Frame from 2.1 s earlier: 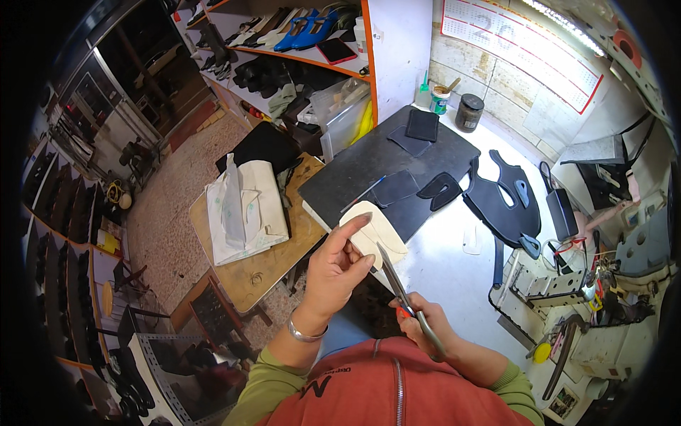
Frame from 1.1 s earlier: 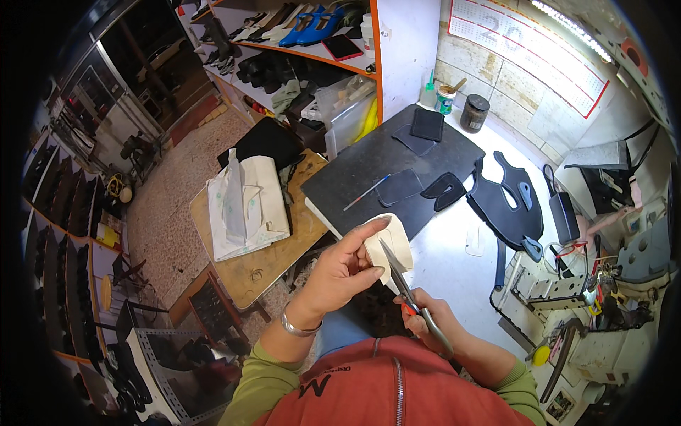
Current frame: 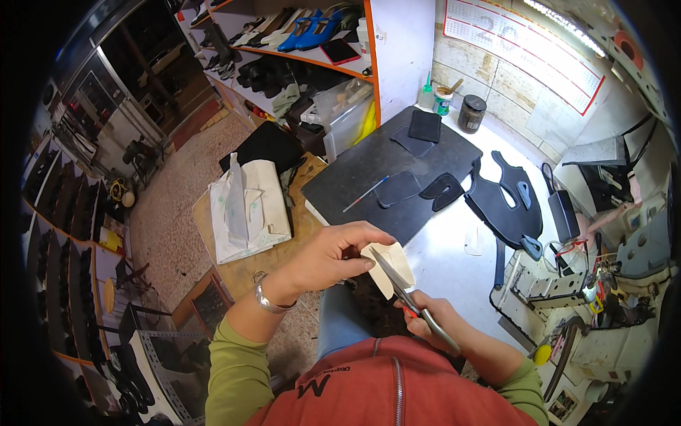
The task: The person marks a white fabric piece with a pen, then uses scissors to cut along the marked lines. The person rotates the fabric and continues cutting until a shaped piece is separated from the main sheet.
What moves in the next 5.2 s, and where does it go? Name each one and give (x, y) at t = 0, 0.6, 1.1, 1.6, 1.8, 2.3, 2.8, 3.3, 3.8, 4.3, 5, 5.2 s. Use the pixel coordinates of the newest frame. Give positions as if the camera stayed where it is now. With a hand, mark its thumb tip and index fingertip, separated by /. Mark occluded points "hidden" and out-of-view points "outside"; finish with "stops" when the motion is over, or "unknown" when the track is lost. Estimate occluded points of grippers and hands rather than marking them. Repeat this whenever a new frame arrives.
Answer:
cream-white fabric piece: (389, 266) (391, 266) (396, 268) (397, 269) (398, 269) (398, 261) (397, 250) (398, 245) (399, 246) (399, 243) (396, 230) (396, 229)
left hand: (370, 266)/(388, 243) (378, 268)/(394, 243) (375, 268)/(395, 248) (380, 272)/(398, 248) (380, 272)/(397, 245) (383, 271)/(392, 247) (378, 272)/(391, 248) (381, 271)/(391, 238) (377, 268)/(391, 241) (382, 270)/(397, 237) (391, 261)/(387, 222) (393, 259)/(385, 221)
right hand: (400, 326)/(401, 308) (407, 318)/(398, 310) (423, 312)/(399, 308) (420, 315)/(400, 307) (419, 313)/(399, 309) (421, 315)/(403, 309) (418, 314)/(404, 310) (419, 312)/(404, 309) (422, 314)/(407, 307) (423, 312)/(407, 308) stops

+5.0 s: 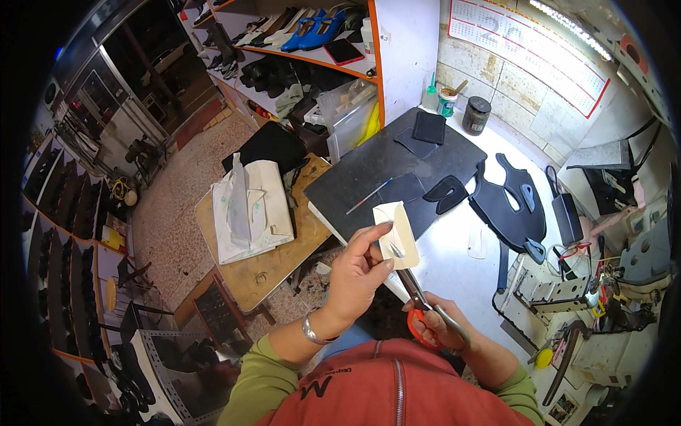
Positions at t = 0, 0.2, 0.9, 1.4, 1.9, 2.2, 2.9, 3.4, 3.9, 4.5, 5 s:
cream-white fabric piece: (398, 234) (398, 233) (399, 232) (404, 237) (405, 237) (406, 235) (408, 248) (407, 252) (401, 262) (397, 257) (402, 275)
large scissors with red and grey handles: (417, 296) (415, 296) (410, 298) (412, 291) (413, 291) (414, 290) (416, 283) (417, 284) (420, 286) (430, 271) (433, 242)
left hand: (393, 265)/(390, 226) (395, 263)/(387, 225) (398, 263)/(388, 222) (402, 268)/(392, 223) (403, 267)/(390, 221) (402, 263)/(390, 222) (398, 255)/(395, 243) (395, 256)/(395, 239) (387, 260)/(392, 240) (384, 252)/(390, 245) (386, 263)/(371, 236)
right hand: (428, 312)/(406, 310) (427, 313)/(403, 310) (410, 316)/(395, 305) (403, 309)/(398, 298) (405, 308)/(399, 298) (401, 310)/(401, 296) (400, 303)/(410, 293) (403, 305)/(413, 295) (410, 309)/(418, 300) (420, 291)/(418, 274) (420, 278)/(418, 246)

